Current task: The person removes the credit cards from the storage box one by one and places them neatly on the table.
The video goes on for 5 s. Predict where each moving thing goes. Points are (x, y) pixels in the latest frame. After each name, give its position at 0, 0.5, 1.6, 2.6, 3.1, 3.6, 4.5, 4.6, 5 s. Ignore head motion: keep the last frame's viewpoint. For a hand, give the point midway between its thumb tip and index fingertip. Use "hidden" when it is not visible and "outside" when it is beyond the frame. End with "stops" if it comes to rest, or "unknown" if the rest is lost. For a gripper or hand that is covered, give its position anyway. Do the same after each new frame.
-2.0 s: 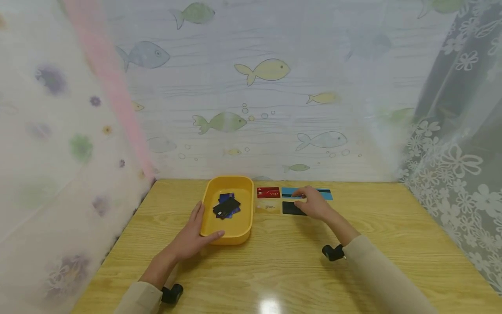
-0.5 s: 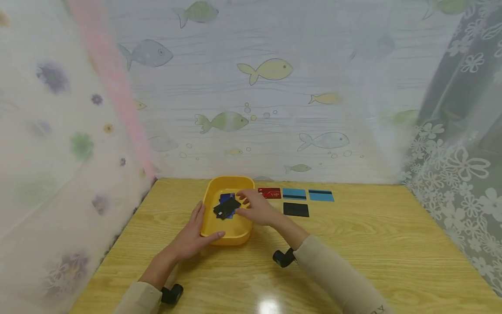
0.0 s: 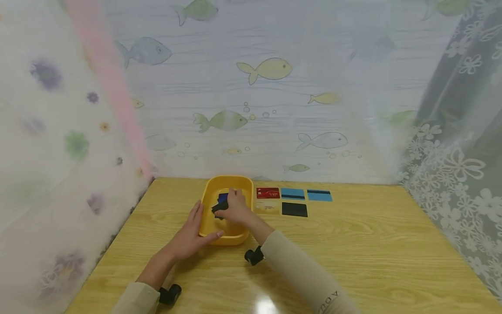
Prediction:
black credit card with chip: (225, 207) (224, 207) (223, 207) (219, 205) (225, 200) (246, 201) (257, 198) (258, 198) (267, 200)
right hand: (221, 200) (223, 205) (223, 208) (222, 196) (228, 193) (250, 196) (263, 194) (264, 194) (274, 194)

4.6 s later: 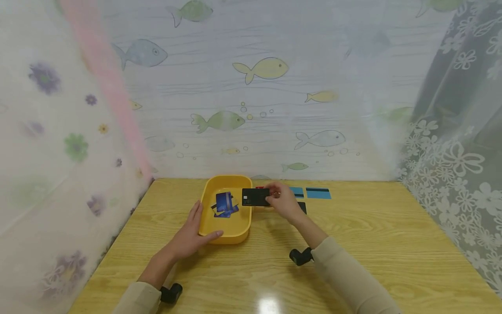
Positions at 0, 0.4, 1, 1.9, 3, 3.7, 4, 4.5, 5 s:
black credit card with chip: (256, 197) (266, 199) (294, 204) (321, 206) stops
right hand: (263, 193) (273, 193) (301, 197) (326, 202) (326, 203) (325, 204) (325, 204) (325, 205) (321, 203)

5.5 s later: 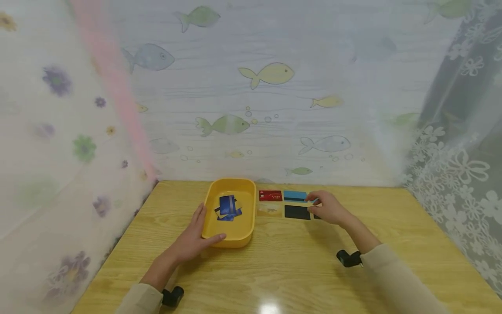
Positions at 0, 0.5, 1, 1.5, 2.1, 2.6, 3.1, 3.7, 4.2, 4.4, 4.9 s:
right hand: (304, 204) (271, 206) (246, 203) (229, 197) (226, 200) (224, 207) (227, 207) (227, 207) (227, 203) (227, 203) (229, 196)

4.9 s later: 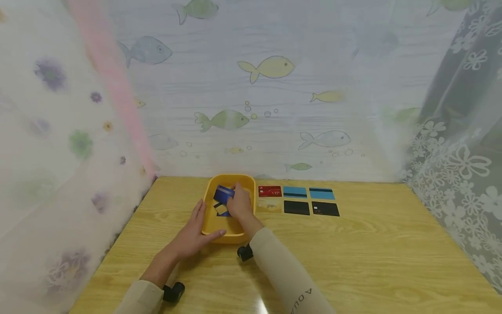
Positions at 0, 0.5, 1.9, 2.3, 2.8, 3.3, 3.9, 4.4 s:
dark blue credit card: (224, 195) (224, 195) (253, 198) (265, 200) (272, 209) (274, 220) stops
right hand: (228, 193) (227, 190) (258, 194) (269, 196) (279, 203) (279, 213) stops

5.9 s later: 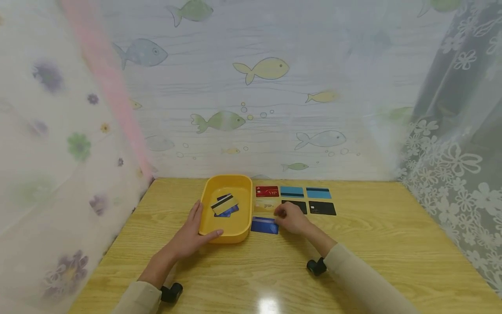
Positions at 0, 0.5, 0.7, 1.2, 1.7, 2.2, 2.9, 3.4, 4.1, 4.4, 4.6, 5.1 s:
gold credit card with black stripe: (224, 204) (224, 204) (224, 204) (224, 204) (224, 204) (224, 204) (221, 207) (221, 211) (220, 212) (217, 212) (219, 212) (221, 214)
right hand: (273, 218) (273, 216) (271, 211) (260, 202) (232, 196) (219, 198) (218, 206) (219, 208) (216, 211) (216, 204) stops

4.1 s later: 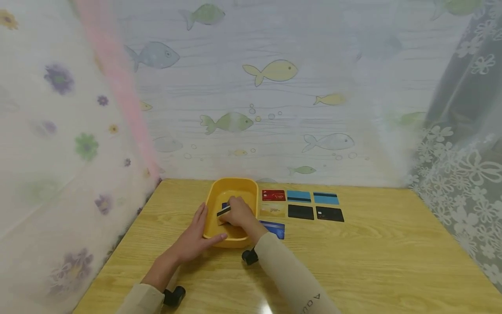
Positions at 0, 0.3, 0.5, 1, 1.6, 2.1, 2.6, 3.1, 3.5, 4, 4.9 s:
gold credit card with black stripe: (226, 214) (223, 214) (225, 214) (227, 216) (232, 214) (246, 212) (260, 213) (274, 214) (286, 218) (299, 225) (303, 229)
right hand: (222, 213) (222, 206) (222, 206) (224, 208) (236, 205) (250, 202) (266, 204) (281, 206) (291, 209) (304, 219) (308, 225)

